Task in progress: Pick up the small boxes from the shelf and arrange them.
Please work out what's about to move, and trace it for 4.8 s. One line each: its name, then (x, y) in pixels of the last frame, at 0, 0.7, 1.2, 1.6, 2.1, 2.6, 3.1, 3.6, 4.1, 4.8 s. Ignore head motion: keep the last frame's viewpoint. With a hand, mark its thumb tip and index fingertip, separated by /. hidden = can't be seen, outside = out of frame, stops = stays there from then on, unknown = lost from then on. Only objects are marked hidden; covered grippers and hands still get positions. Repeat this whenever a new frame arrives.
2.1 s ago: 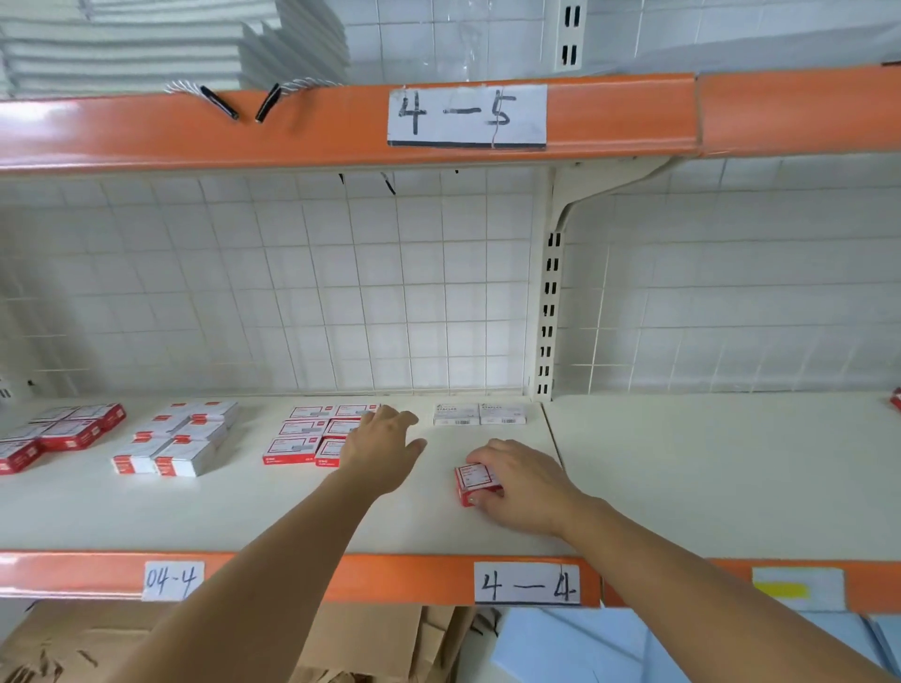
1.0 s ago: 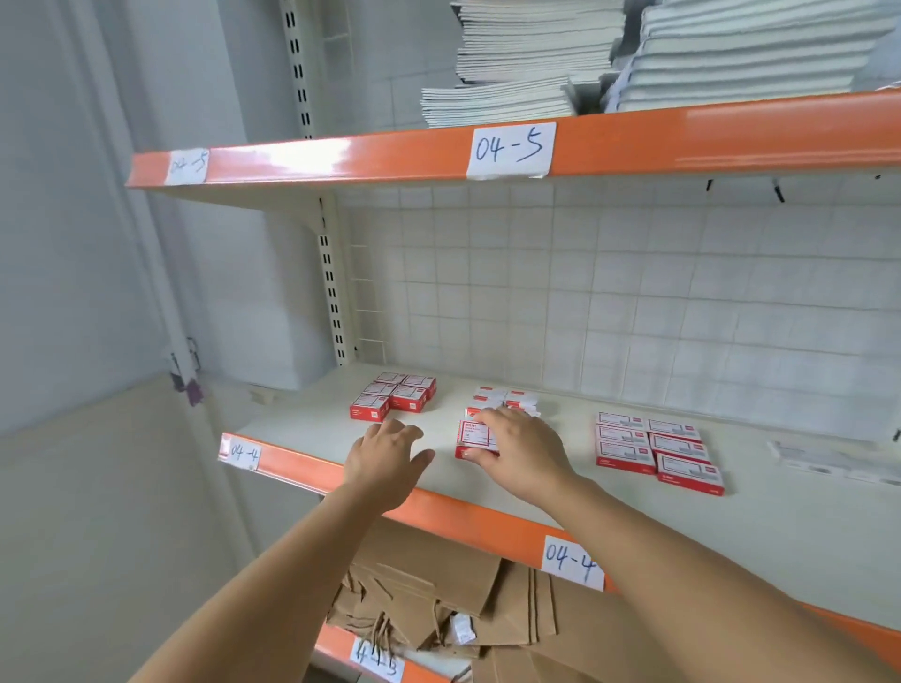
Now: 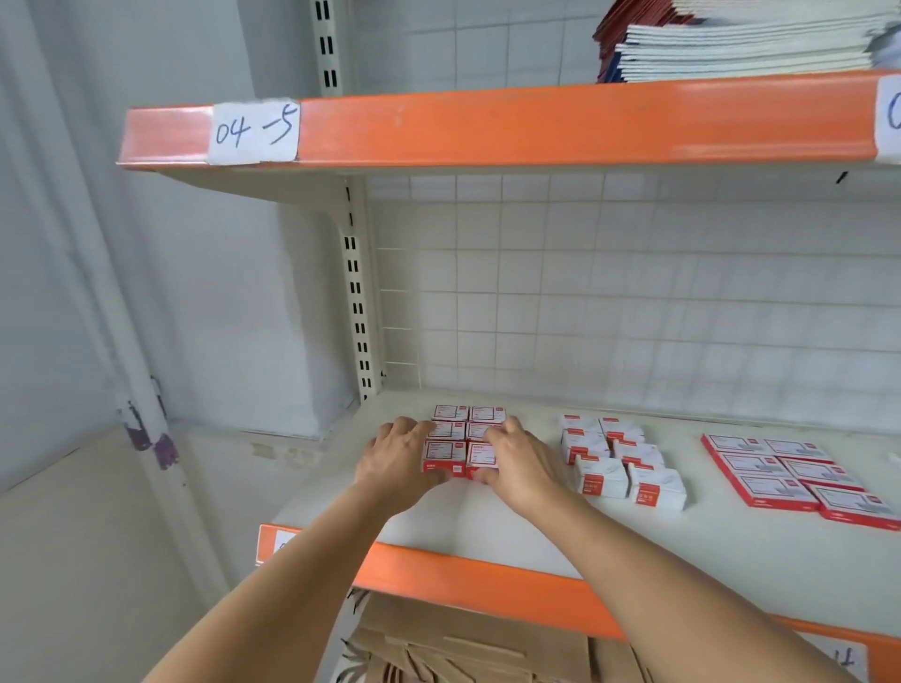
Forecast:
small red staple box: (483, 459) (502, 465) stops
left hand: (451, 464)/(432, 415) (531, 464)/(515, 418) (862, 549)/(819, 484) outside outside outside outside outside outside outside
right hand: (472, 467)/(482, 432) (563, 457)/(576, 430) outside outside outside outside unknown

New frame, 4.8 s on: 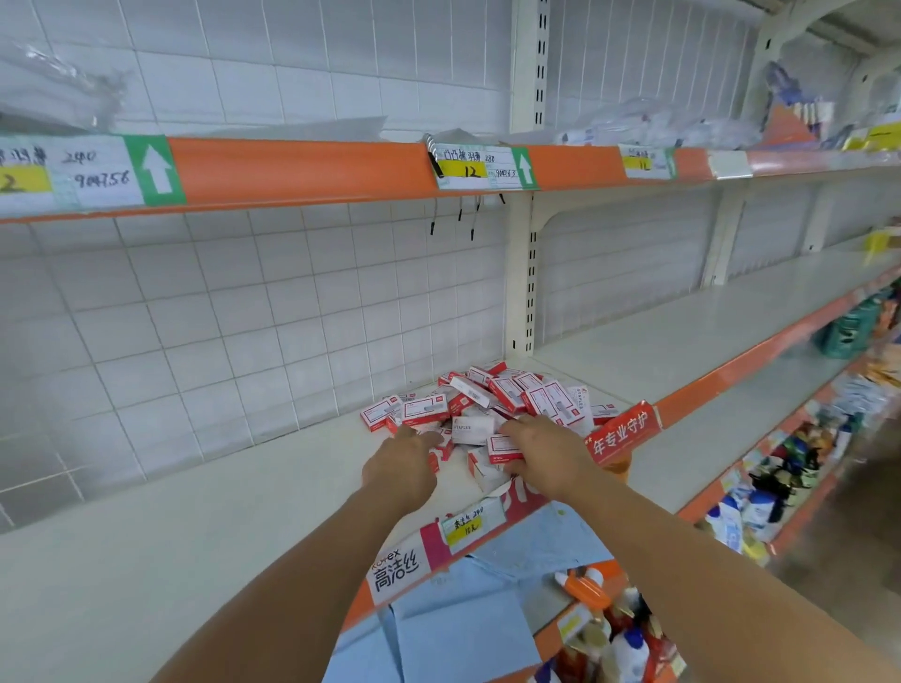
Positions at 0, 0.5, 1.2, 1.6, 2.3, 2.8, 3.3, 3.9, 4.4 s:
flat red and white box: (504, 448) (437, 485) (144, 604) outside outside outside outside outside outside
white box with orange patch: (435, 453) (380, 487) (14, 664) outside hidden hidden hidden hidden hidden
left hand: (424, 459)/(442, 425) (380, 482)/(386, 466) outside/(7, 607) outside unknown
right hand: (500, 460)/(496, 423) (431, 492)/(427, 454) (130, 624)/(132, 571) outside outside unknown

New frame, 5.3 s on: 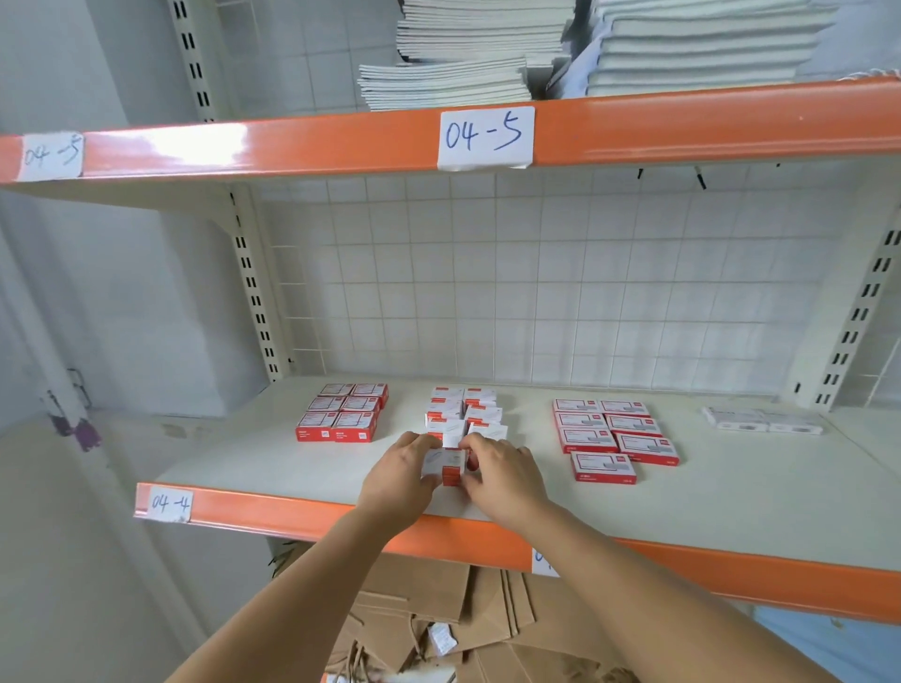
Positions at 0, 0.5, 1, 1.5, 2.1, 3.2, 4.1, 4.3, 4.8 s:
white box with orange patch: (446, 466) (424, 470) (432, 459) (440, 451) (440, 442) (462, 454) stops
left hand: (437, 469)/(438, 434) (451, 469)/(424, 446) (437, 457)/(432, 439) (450, 455)/(448, 411) (449, 449)/(449, 417) (891, 536)/(877, 499) outside outside outside
right hand: (461, 461)/(458, 436) (462, 467)/(441, 475) (448, 457)/(444, 438) (498, 435)/(497, 416) (495, 429)/(493, 404) outside outside outside outside

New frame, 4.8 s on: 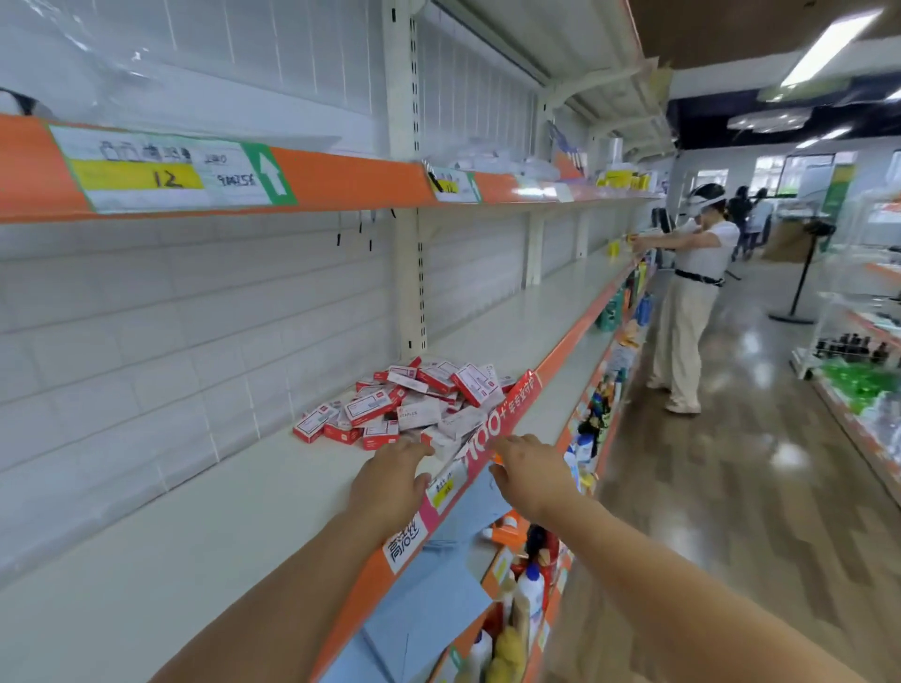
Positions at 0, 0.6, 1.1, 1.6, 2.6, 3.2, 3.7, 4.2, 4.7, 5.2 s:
white box with orange patch: hidden (443, 447) (436, 453) (435, 457) (235, 578) outside hidden hidden hidden hidden
slim white box: hidden (455, 422) (456, 421) (456, 424) (289, 540) outside outside outside hidden hidden
left hand: (428, 465)/(434, 438) (432, 443)/(446, 422) (441, 452)/(446, 417) (434, 457)/(435, 423) (250, 584)/(221, 546) outside unknown
right hand: (493, 459)/(488, 443) (464, 426)/(449, 401) (464, 426)/(452, 402) (465, 426)/(451, 402) (298, 538)/(266, 516) outside outside outside unknown

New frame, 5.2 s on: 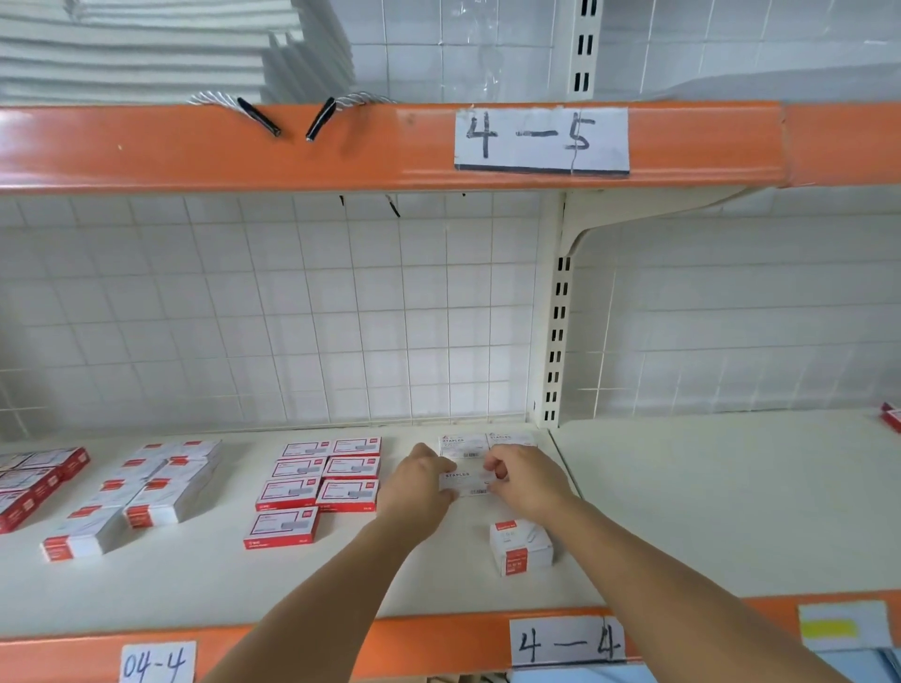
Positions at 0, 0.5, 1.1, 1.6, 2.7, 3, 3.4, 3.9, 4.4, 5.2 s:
white box with orange patch: (521, 546) (521, 546) (513, 542) (438, 544) (147, 563) (132, 548) (118, 535) (127, 525) hidden hidden
left hand: (455, 484)/(452, 457) (452, 462)/(454, 448) (455, 477)/(442, 459) (369, 527)/(356, 504) (56, 572)/(63, 532) (81, 534)/(85, 494) (101, 545)/(105, 481) (102, 523)/(119, 487) (201, 496)/(222, 462) (710, 660)/(697, 595)
right hand: (493, 477)/(483, 462) (491, 454)/(485, 449) (484, 528)/(487, 496) (442, 552)/(419, 508) (157, 562)/(147, 516) (151, 545)/(141, 501) (140, 539)/(148, 489) (147, 528)/(177, 468) (220, 514)/(257, 466) outside/(832, 653)

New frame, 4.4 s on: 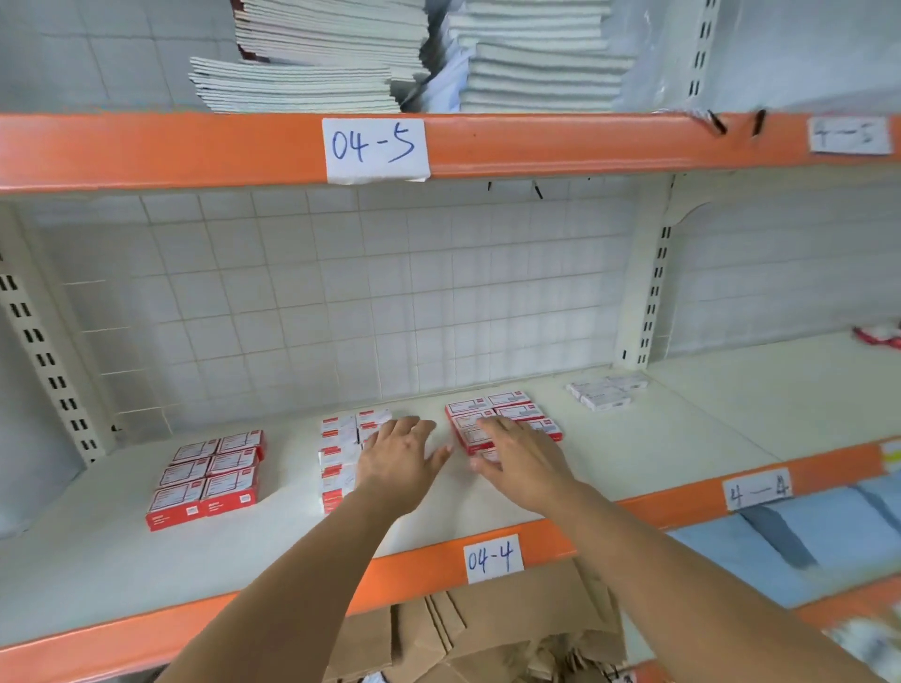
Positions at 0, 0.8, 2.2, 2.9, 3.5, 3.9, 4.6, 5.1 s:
small red and white box: hidden hidden hidden outside outside (879, 350) (820, 400) (749, 479)
slim white box: hidden hidden hidden outside outside outside (849, 391) (767, 450)
left hand: (448, 439)/(434, 416) (857, 471)/(825, 443) outside outside outside (883, 349)/(866, 333) (825, 402)/(797, 380) (757, 484)/(722, 453)
right hand: (469, 450)/(475, 413) outside outside outside outside outside (857, 390)/(835, 372) (778, 450)/(751, 429)

